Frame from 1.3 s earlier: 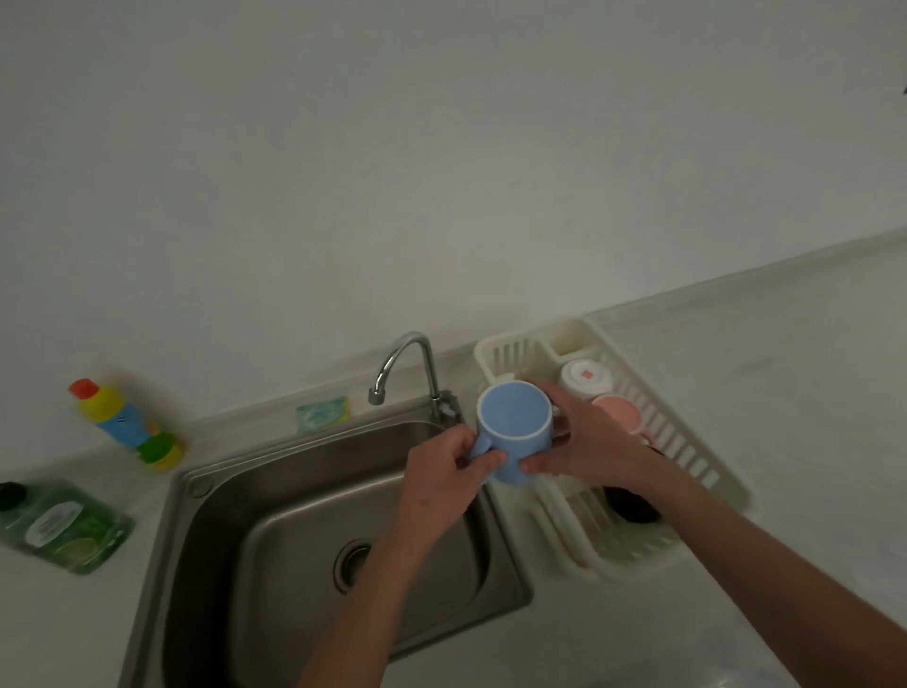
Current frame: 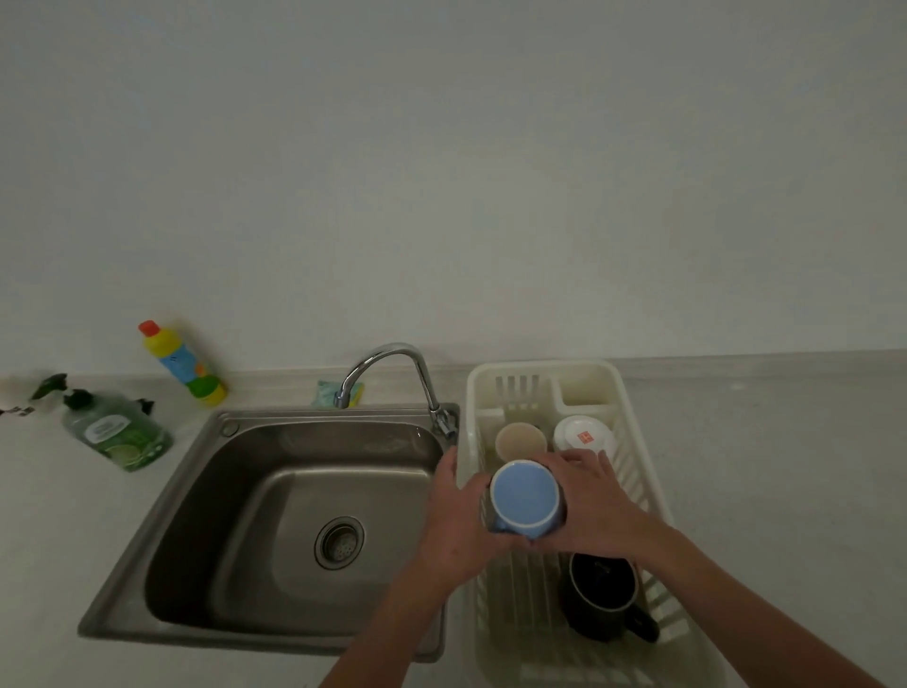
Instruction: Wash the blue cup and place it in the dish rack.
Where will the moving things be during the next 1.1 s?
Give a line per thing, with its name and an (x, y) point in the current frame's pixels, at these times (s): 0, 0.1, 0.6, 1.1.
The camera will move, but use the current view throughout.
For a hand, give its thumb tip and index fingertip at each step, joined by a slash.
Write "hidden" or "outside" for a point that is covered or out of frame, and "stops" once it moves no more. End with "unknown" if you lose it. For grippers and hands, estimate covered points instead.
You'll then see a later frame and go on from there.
left hand: (539, 543)/(500, 471) (552, 542)/(501, 456) (540, 523)/(507, 457) (537, 542)/(513, 463)
right hand: (522, 548)/(523, 458) (522, 552)/(529, 459) (518, 548)/(539, 492) (516, 544)/(538, 472)

